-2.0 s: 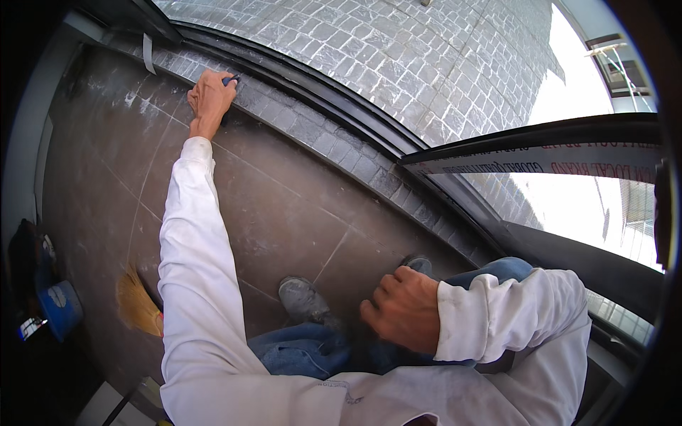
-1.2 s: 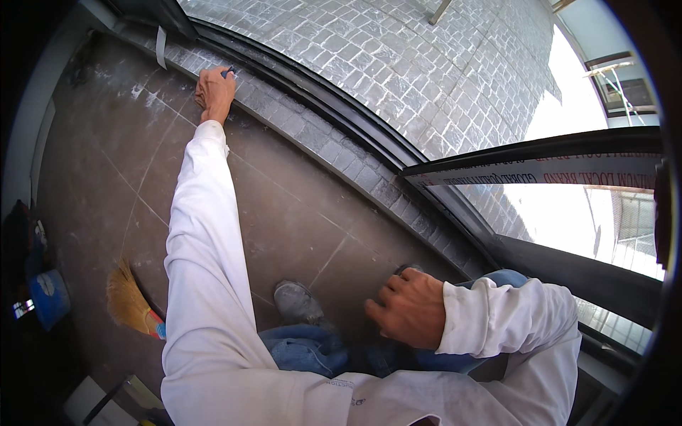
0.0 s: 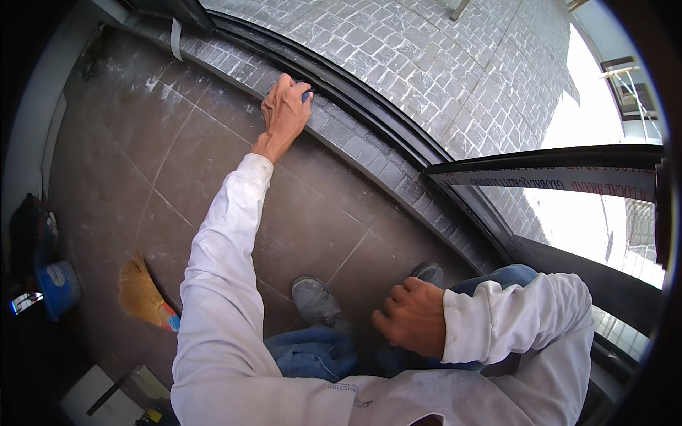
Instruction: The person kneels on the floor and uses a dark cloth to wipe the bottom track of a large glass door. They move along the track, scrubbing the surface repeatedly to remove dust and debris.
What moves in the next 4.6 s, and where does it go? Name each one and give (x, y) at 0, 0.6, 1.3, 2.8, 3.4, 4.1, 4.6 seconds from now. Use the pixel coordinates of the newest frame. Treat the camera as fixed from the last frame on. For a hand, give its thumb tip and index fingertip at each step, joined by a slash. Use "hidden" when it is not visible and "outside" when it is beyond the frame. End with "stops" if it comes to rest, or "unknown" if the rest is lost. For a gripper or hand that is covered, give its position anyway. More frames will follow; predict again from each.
dark blue cloth: (304, 94) (304, 96) (352, 149) (294, 99) (291, 97) (287, 95) (194, 61)
left hand: (309, 96)/(306, 88) (308, 98)/(308, 88) (357, 160)/(358, 151) (293, 88)/(291, 80) (346, 126)/(342, 126) (293, 98)/(291, 90) (211, 48)/(204, 40)
right hand: (395, 337)/(393, 316) (393, 329)/(398, 304) (394, 332)/(397, 314) (398, 327)/(403, 306) (391, 334)/(398, 325) (356, 351)/(347, 337) (311, 373)/(307, 358)

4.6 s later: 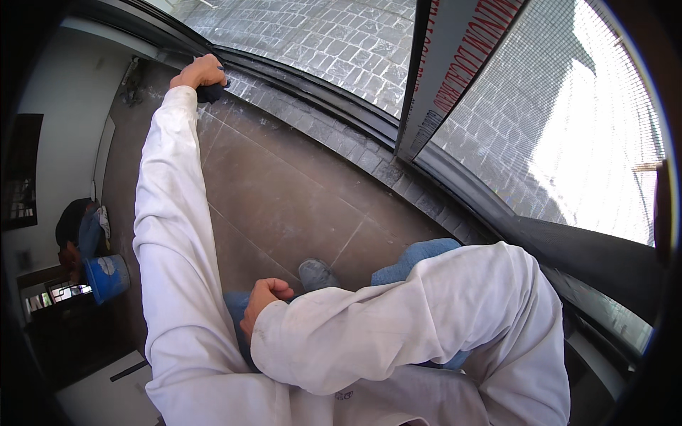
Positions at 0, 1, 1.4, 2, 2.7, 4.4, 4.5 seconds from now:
dark blue cloth: (210, 91) (305, 151) (359, 135) (317, 125) (223, 138) (169, 145) (171, 143)
left hand: (220, 80)/(215, 74) (317, 149)/(321, 145) (358, 140)/(366, 135) (319, 127)/(330, 116) (226, 128)/(228, 112) (178, 178)/(192, 171) (180, 171)/(194, 164)
right hand: (278, 326)/(278, 313) (338, 248)/(339, 221) (389, 246)/(378, 239) (237, 233)/(230, 231) (174, 219)/(171, 205) (196, 165)/(196, 152) (196, 169)/(197, 155)

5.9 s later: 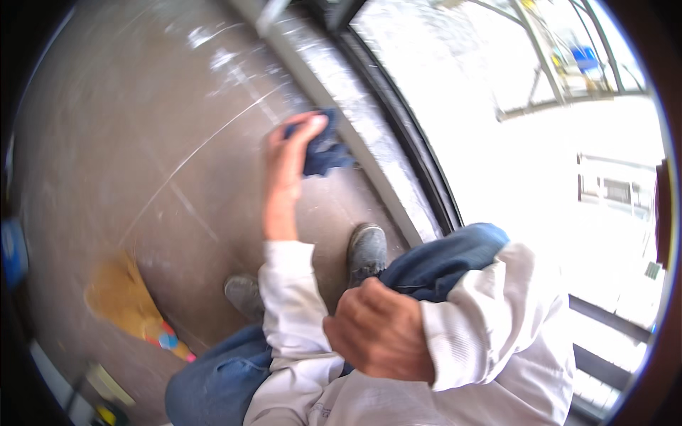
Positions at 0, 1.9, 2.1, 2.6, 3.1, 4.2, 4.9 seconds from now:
dark blue cloth: (322, 147) (380, 105) (374, 108) (374, 112) (374, 123) (357, 93) (359, 96)
left hand: (316, 117)/(314, 116) (407, 115)/(397, 99) (400, 117)/(390, 114) (398, 112)/(385, 97) (384, 137)/(384, 132) (361, 102)/(362, 95) (381, 91)/(367, 78)
right hand: (360, 342)/(353, 317) (390, 299)/(363, 267) (388, 280)/(359, 258) (383, 251)/(361, 207) (353, 279)/(351, 253) (353, 295)/(354, 277) (412, 288)/(382, 269)

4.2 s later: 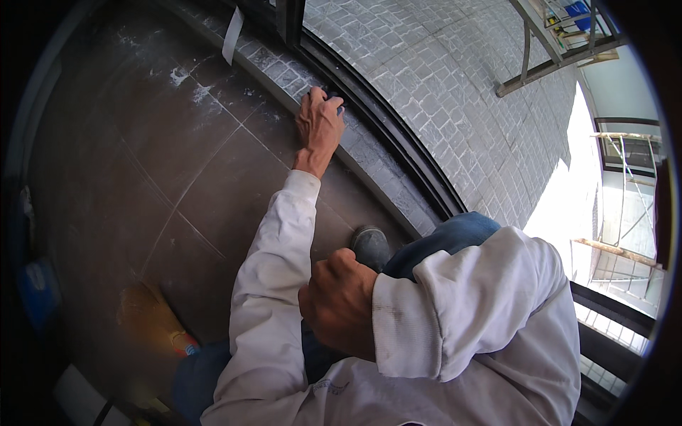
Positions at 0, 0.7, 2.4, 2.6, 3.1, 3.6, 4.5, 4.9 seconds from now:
dark blue cloth: (332, 101) (345, 101) (329, 109) (325, 114) (323, 120) (325, 115) (313, 107) (317, 117)
left hand: (339, 110)/(338, 102) (364, 91)/(348, 82) (336, 115)/(332, 106) (331, 120)/(327, 110) (350, 109)/(345, 105) (355, 106)/(351, 103) (321, 112)/(317, 104) (323, 119)/(319, 110)
right hand: (329, 310)/(330, 292) (381, 303)/(350, 284) (364, 322)/(359, 302) (373, 326)/(370, 306) (365, 329)/(335, 312) (363, 313)/(325, 296) (343, 341)/(341, 324) (341, 345)/(340, 328)

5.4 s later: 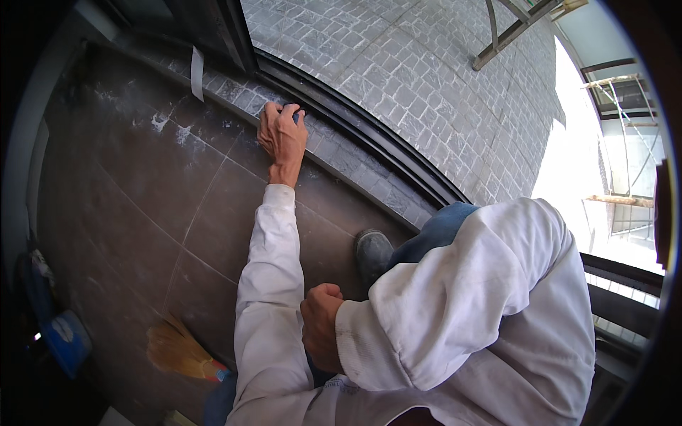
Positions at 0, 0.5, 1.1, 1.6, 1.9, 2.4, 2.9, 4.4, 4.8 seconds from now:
dark blue cloth: (294, 115) (327, 139) (269, 107) (269, 104) (297, 121) (274, 107) (267, 99) (253, 101) (322, 149)
left hand: (302, 114)/(297, 108) (329, 140)/(326, 132) (277, 112)/(273, 103) (275, 107)/(272, 98) (298, 122)/(296, 114) (279, 109)/(273, 104) (276, 99)/(270, 93) (264, 101)/(258, 97) (328, 151)/(324, 144)
right hand: (359, 347)/(356, 331) (356, 348)/(353, 333) (370, 347)/(367, 333) (371, 350)/(371, 337) (370, 352)/(369, 338) (380, 351)/(380, 339) (392, 349)/(392, 338) (343, 336)/(344, 320) (354, 347)/(351, 330)

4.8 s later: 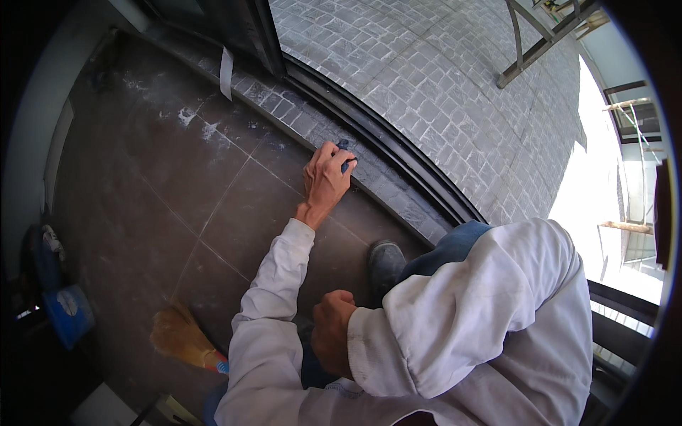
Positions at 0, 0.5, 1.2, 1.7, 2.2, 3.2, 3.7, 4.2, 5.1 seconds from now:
dark blue cloth: (344, 158) (300, 132) (328, 142) (307, 113) (379, 174) (298, 121) (293, 111) (282, 101) (270, 96)
left hand: (349, 160)/(346, 153) (307, 135)/(303, 129) (339, 149)/(332, 144) (316, 115)/(309, 109) (388, 176)/(384, 169) (310, 126)/(289, 101) (307, 119)/(295, 106) (292, 101)/(286, 98) (281, 96)/(274, 90)
right hand: (354, 353)/(354, 336) (349, 351)/(350, 335) (341, 342)/(344, 327) (345, 337)/(348, 322) (347, 336)/(347, 320) (335, 331)/(333, 313) (335, 330)/(331, 312) (337, 325)/(331, 306) (331, 326)/(325, 305)

